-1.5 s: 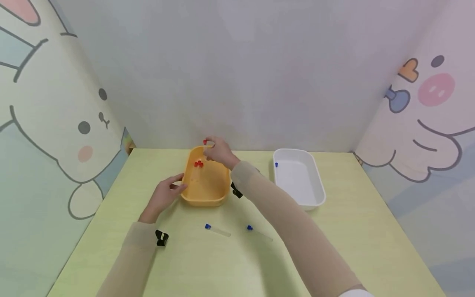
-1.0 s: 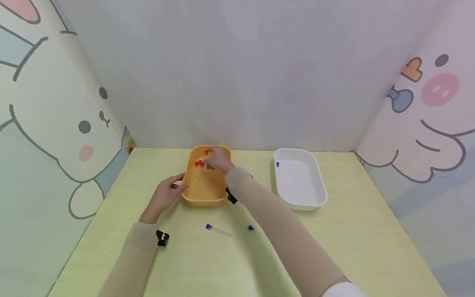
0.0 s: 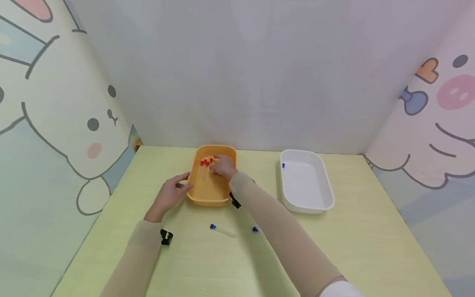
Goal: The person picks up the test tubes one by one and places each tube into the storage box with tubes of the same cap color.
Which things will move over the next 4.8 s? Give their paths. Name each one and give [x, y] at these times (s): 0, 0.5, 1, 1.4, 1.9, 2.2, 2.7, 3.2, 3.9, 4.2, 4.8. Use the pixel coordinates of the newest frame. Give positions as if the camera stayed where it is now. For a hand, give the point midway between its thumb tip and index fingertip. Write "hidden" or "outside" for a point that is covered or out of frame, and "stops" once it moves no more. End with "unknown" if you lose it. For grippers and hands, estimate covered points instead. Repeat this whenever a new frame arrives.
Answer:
left hand: [189, 180] [189, 180] [190, 180] [189, 180] [189, 179] [191, 176] [200, 176] [204, 181] [207, 197] [211, 206] [215, 221]
right hand: [211, 162] [208, 169] [206, 170] [208, 167] [210, 165] [213, 160] [229, 151] [256, 146] [291, 154] [303, 158] [312, 167]

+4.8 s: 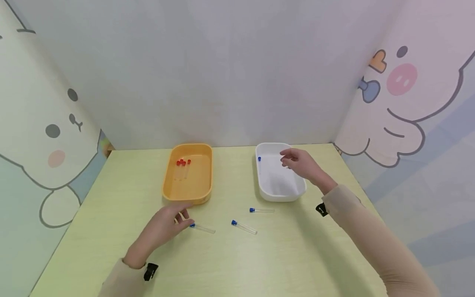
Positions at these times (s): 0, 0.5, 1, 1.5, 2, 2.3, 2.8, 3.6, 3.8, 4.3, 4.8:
blue-capped test tube: [203, 229] [203, 229] [201, 232] [201, 231] [203, 232] [205, 232] [207, 230] [209, 230] [210, 230] [219, 224] [231, 212]
left hand: [191, 218] [195, 226] [200, 232] [204, 234] [205, 235] [207, 234] [210, 233] [212, 234] [213, 233] [222, 227] [234, 215]
right hand: [283, 158] [282, 160] [283, 160] [284, 161] [290, 160] [295, 161] [301, 163] [302, 167] stops

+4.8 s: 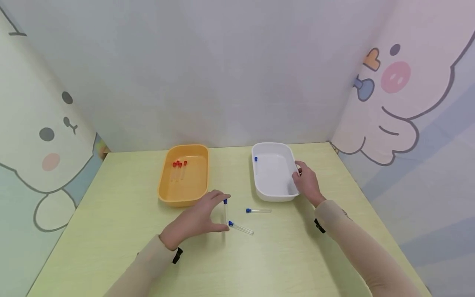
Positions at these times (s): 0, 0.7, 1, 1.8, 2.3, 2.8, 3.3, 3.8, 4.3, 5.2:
blue-capped test tube: [226, 213] [238, 188] [244, 179] [254, 171] [261, 166] [261, 165] [259, 167] stops
left hand: [229, 216] [240, 190] [247, 180] [258, 171] [264, 167] [264, 165] [262, 162] [262, 165] [255, 168] [247, 182]

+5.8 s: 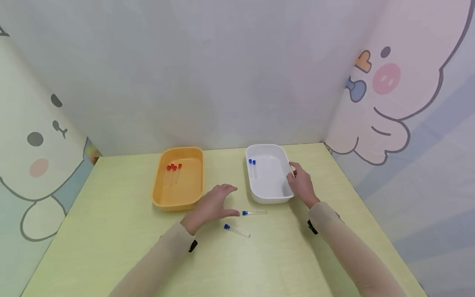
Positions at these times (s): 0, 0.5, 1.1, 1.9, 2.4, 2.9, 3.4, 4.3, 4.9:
blue-capped test tube: [237, 231] [237, 231] [237, 230] [235, 225] [230, 225] [230, 225] [231, 225] [238, 217] [244, 206]
left hand: [239, 204] [239, 222] [234, 229] [230, 222] [232, 215] [236, 218] [234, 227] [241, 219] [247, 208]

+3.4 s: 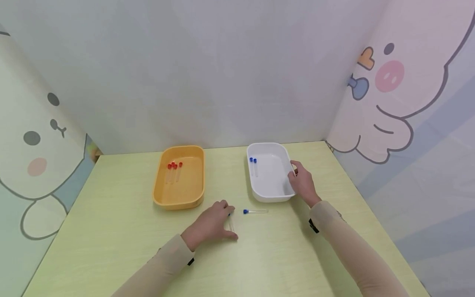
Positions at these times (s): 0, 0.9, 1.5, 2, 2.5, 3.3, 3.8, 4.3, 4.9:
blue-capped test tube: [232, 224] [238, 217] [244, 205] [251, 195] [257, 187] [265, 181] [265, 176] [262, 174] [261, 168]
left hand: [235, 226] [242, 218] [248, 207] [255, 196] [260, 188] [269, 181] [268, 176] [266, 175] [265, 168]

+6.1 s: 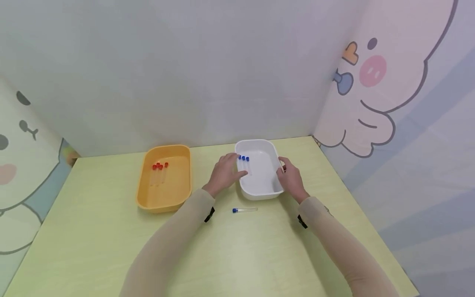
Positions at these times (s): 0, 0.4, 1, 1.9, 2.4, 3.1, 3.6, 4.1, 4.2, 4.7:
blue-capped test tube: [245, 210] [245, 210] [245, 210] [244, 209] [241, 215] [236, 214] [234, 215] [236, 215] [236, 213] [237, 204]
left hand: [243, 164] [237, 172] [238, 195] [239, 215] [237, 212] [235, 202] [239, 212] [238, 218] [238, 216] [238, 205]

